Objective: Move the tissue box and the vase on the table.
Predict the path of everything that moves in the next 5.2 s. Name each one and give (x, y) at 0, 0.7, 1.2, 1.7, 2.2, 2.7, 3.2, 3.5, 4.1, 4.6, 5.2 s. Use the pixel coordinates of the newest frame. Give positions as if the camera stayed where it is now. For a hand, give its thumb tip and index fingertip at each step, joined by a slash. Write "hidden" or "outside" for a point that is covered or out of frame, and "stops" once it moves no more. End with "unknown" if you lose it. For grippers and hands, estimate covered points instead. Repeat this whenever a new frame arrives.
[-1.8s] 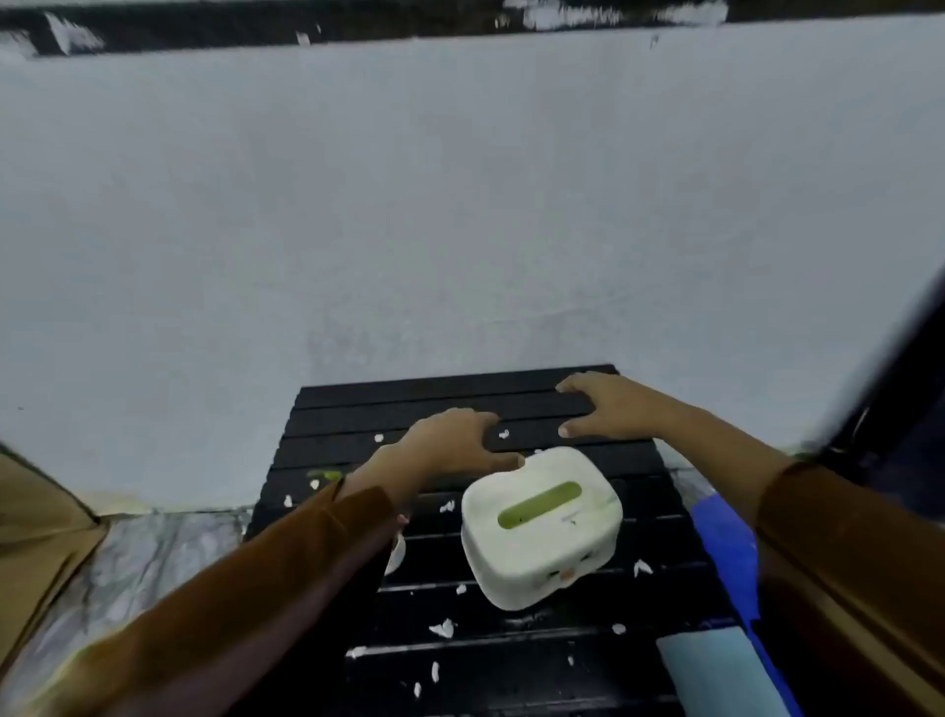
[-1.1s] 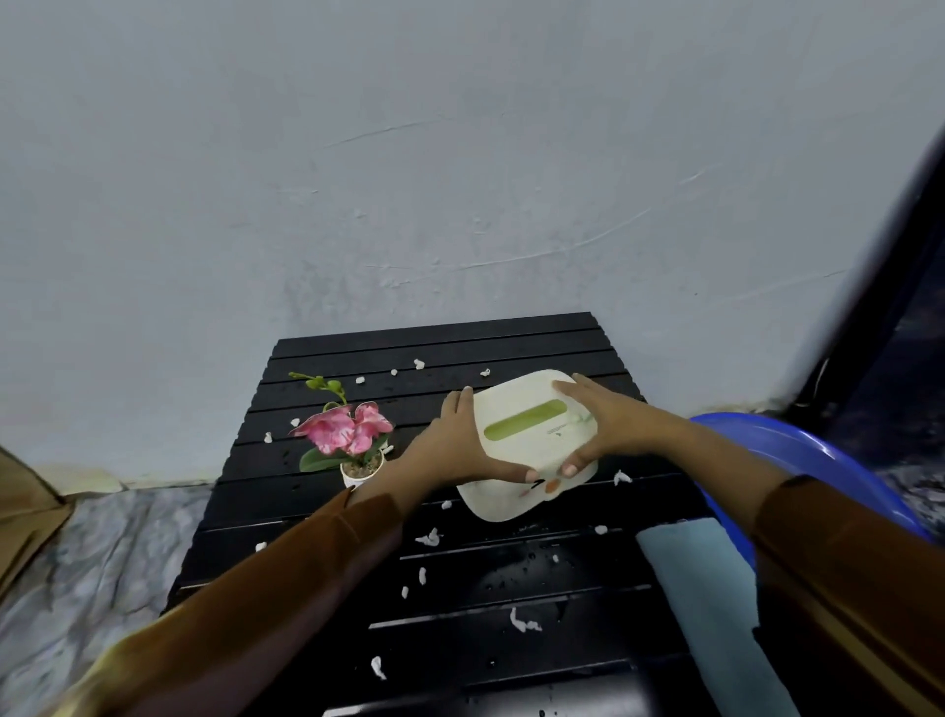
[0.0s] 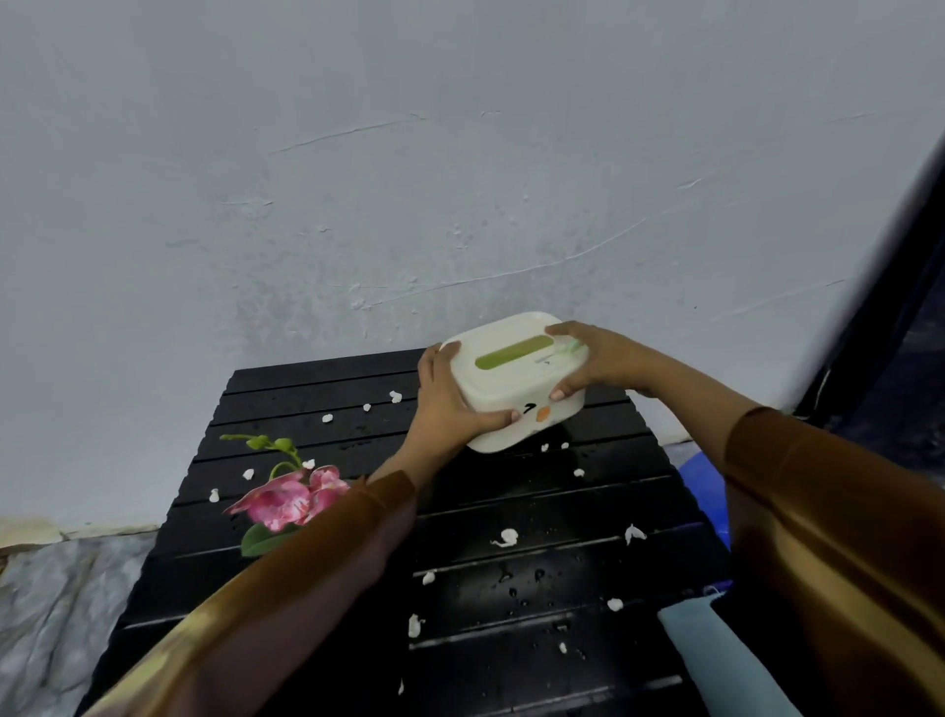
small white vase with pink orchid: (288, 506) (288, 506) (288, 506) (288, 506) (288, 506) (300, 448) (329, 356) (331, 362) stops
light blue cloth: (721, 661) (721, 661) (721, 661) (721, 661) (721, 661) (721, 661) (721, 661) (721, 661) (721, 661) (721, 661) (752, 714)
left hand: (526, 420)/(463, 351) (526, 405)/(463, 346) (504, 401)/(458, 338) (319, 570)/(298, 497) (185, 616)/(149, 546) (239, 514)/(196, 471) (284, 482)/(238, 438) (274, 489)/(239, 443) (287, 477)/(249, 429) (407, 583)/(361, 508) outside/(555, 630)
right hand: (551, 398)/(544, 330) (543, 388)/(539, 328) (534, 387)/(529, 315) (408, 554)/(409, 465) (303, 609)/(340, 528) (305, 491)/(330, 456) (319, 396)/(350, 380) (322, 400)/(356, 381) (342, 414)/(363, 386) (471, 556)/(486, 477) outside/(733, 629)

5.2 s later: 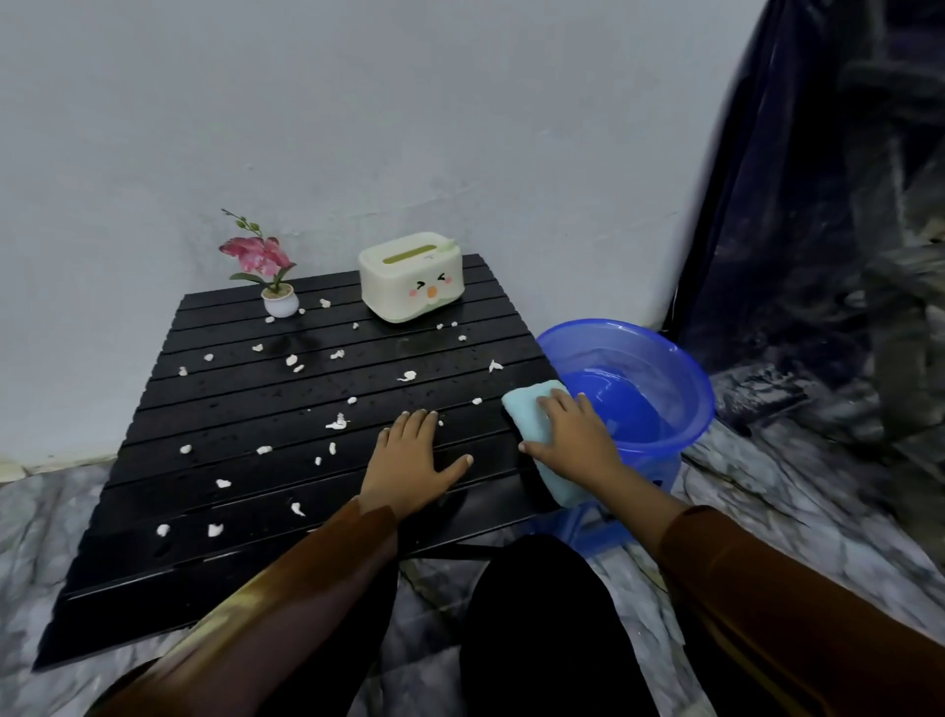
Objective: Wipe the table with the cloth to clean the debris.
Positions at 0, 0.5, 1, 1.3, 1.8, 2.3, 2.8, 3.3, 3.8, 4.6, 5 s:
light blue cloth: (546, 433) (555, 431) (523, 426) (353, 433) (74, 562) (124, 559) (384, 448) (201, 553) (397, 456) (159, 451) (358, 385)
white debris scraps: (337, 421) (337, 421) (337, 421) (337, 421) (337, 421) (337, 421) (385, 391) (396, 433) (371, 398) (394, 403) (457, 411)
left hand: (473, 455)/(433, 407) (482, 470)/(442, 416) (430, 457)/(396, 406) (234, 500)/(210, 453) (59, 611)/(23, 577) (100, 592)/(71, 549) (119, 570)/(92, 530) (121, 570)/(93, 533) (117, 570)/(90, 530) (110, 519)/(108, 481) (145, 502)/(117, 462)
right hand: (521, 442)/(541, 396) (526, 442)/(541, 401) (515, 425)/(523, 395) (346, 427)/(355, 390) (88, 547)/(102, 496) (141, 557)/(153, 509) (389, 449)/(402, 427) (223, 551)/(230, 501) (400, 455)/(413, 428) (169, 457)/(172, 425) (368, 388)/(379, 373)

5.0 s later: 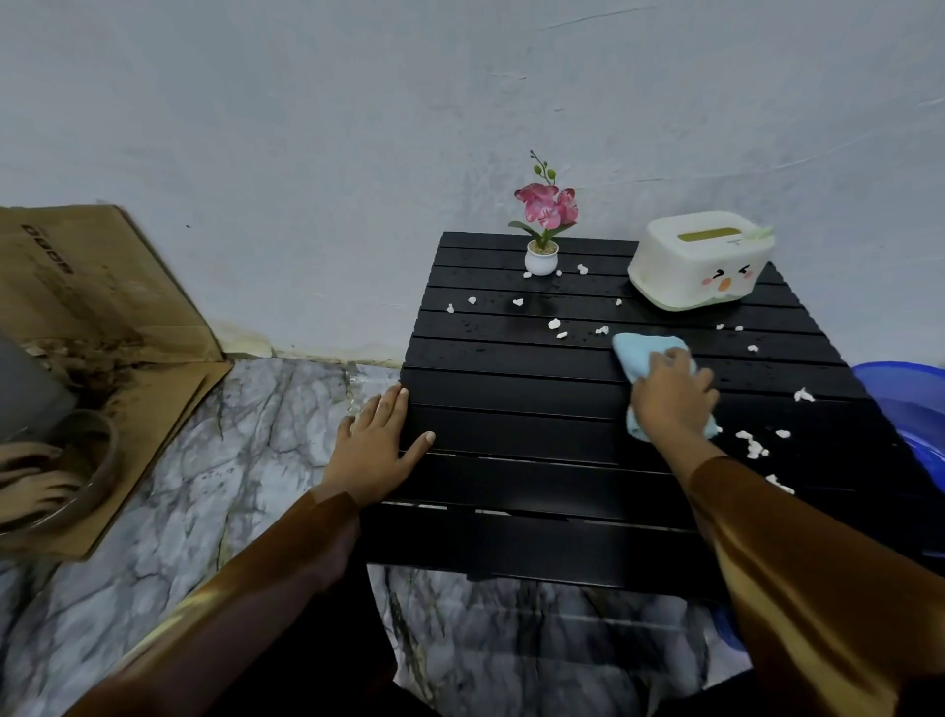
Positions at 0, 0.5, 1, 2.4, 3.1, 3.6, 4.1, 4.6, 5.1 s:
small white vase with pink orchid: (543, 228) (543, 228) (543, 228) (543, 228) (543, 228) (543, 228) (536, 227) (386, 192) (394, 189)
light blue cloth: (659, 377) (509, 390) (528, 336) (467, 295) (595, 317) (597, 322) (592, 317) (472, 297) (458, 260)
white debris scraps: (746, 436) (709, 418) stops
left hand: (430, 430)/(405, 383) (431, 430)/(405, 380) (416, 392)/(403, 353) (437, 332)/(421, 299) (448, 323)/(429, 295) (546, 282)/(517, 251) (551, 256)/(530, 247) (414, 227)/(395, 225) (420, 225)/(403, 222)
right hand: (648, 380)/(657, 365) (488, 394)/(503, 362) (521, 332)/(531, 312) (454, 296)/(462, 271) (584, 316)/(595, 297) (576, 318)/(601, 299) (576, 300)/(588, 290) (449, 323)/(445, 282) (434, 262)/(441, 237)

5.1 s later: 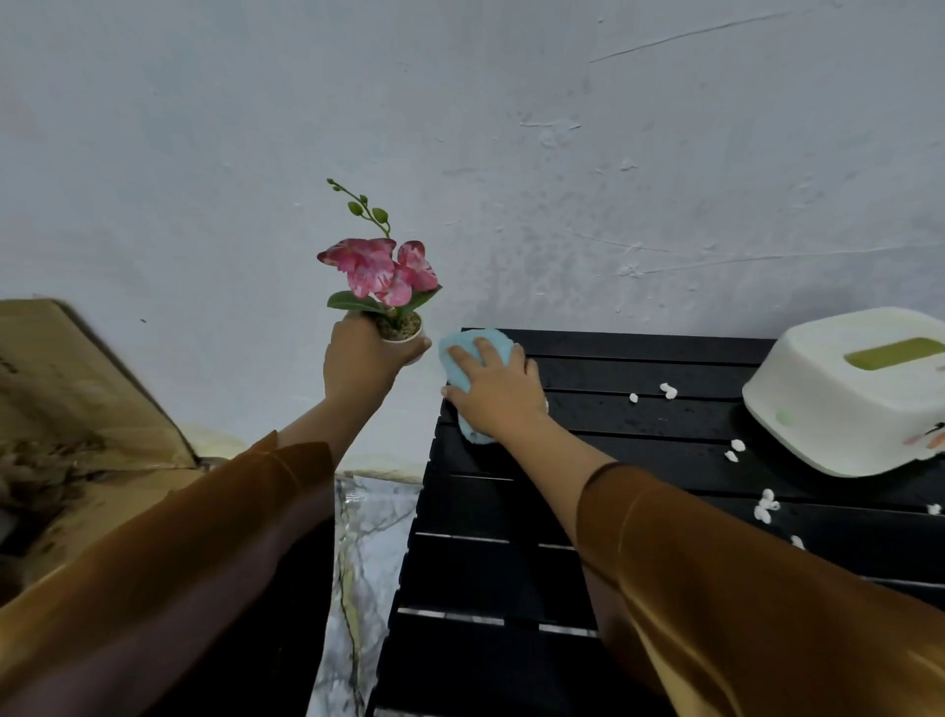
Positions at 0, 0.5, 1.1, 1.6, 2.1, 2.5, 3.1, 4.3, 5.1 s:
cream tissue box with cartoon face: (856, 390) (856, 390) (856, 390) (856, 390) (856, 390) (856, 390) (856, 390) (906, 378) (861, 328)
small white vase with pink orchid: (387, 291) (440, 302) (534, 326) (590, 339) (608, 347) stops
light blue cloth: (483, 375) (598, 362) (668, 395) (683, 430) (732, 483) (783, 544) (898, 568) outside outside
white debris scraps: (766, 506) (766, 506) (766, 506) (766, 506) (766, 506) (766, 506) outside (930, 666) (930, 666)
left hand: (426, 338)/(402, 331) (474, 346)/(452, 342) (566, 374)/(539, 368) (615, 389)/(583, 385) (613, 415)/(544, 372) (639, 454)/(590, 404) (811, 441)/(758, 372) (890, 446)/(866, 353) (840, 378)/(797, 299)
right hand: (449, 382)/(458, 343) (570, 360)/(585, 329) (657, 380)/(676, 346) (662, 423)/(688, 395) (718, 473)/(739, 439) (757, 536)/(777, 494) (878, 567)/(882, 515) outside outside

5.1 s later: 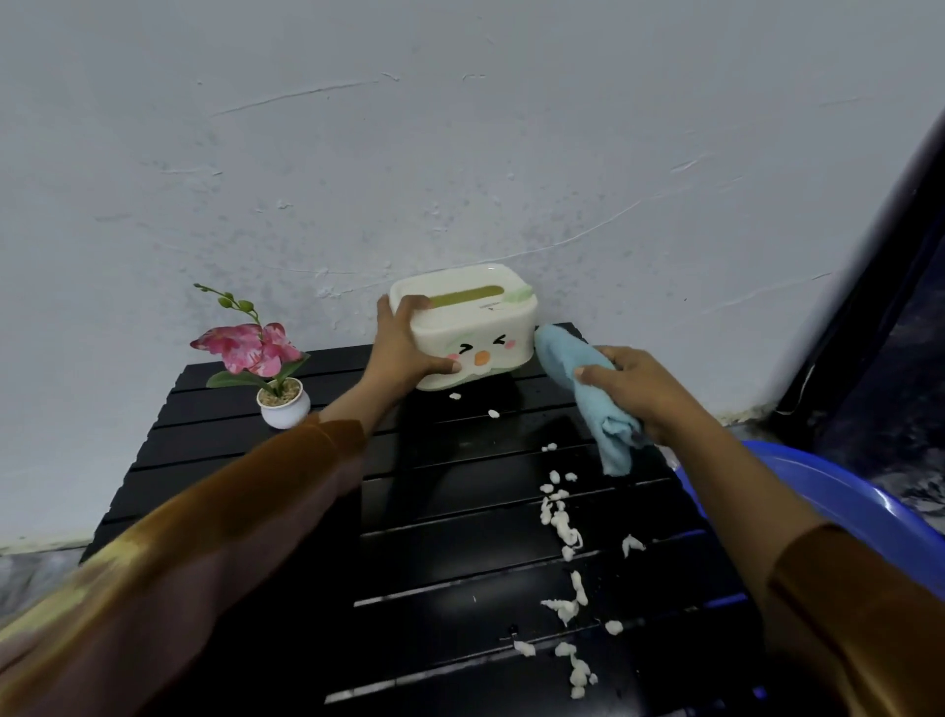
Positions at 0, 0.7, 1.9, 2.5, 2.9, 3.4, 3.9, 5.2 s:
cream tissue box with cartoon face: (465, 325) (436, 285) (422, 265) (426, 269) (453, 288) (466, 369) stops
light blue cloth: (591, 393) (566, 363) (468, 445) (445, 378) (462, 451) (540, 444) (471, 552) (598, 673)
left hand: (459, 365)/(429, 306) (434, 324)/(400, 264) (409, 306)/(375, 244) (407, 309)/(377, 245) (441, 333)/(410, 269) (458, 412)/(426, 348) (334, 462)/(309, 407) (480, 667)/(425, 589)
right hand: (576, 366)/(570, 362) (534, 365)/(539, 336) (467, 470)/(437, 454) (427, 398)/(408, 369) (461, 479)/(426, 463) (535, 455)/(498, 428) (445, 565)/(403, 516) (556, 687)/(557, 588)

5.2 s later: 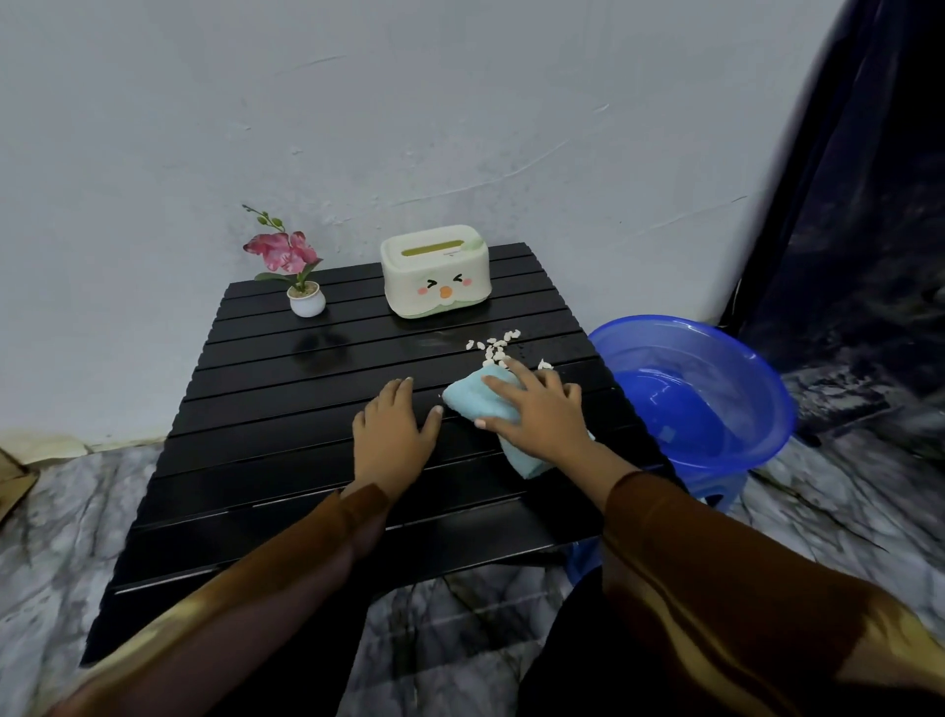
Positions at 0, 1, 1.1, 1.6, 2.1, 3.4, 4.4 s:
light blue cloth: (506, 414) (501, 413) (501, 412) (428, 421) (426, 427) (398, 427) (483, 404)
white debris scraps: (498, 352) (498, 352) (498, 352) (498, 352) (498, 352) (498, 352) (522, 373)
left hand: (435, 404)/(404, 374) (529, 406)/(498, 375) (522, 406)/(493, 377) (453, 425)/(409, 385) (466, 420)/(432, 392) (429, 422)/(401, 388) (507, 385)/(477, 380)
right hand: (480, 417)/(484, 375) (616, 430)/(623, 400) stops

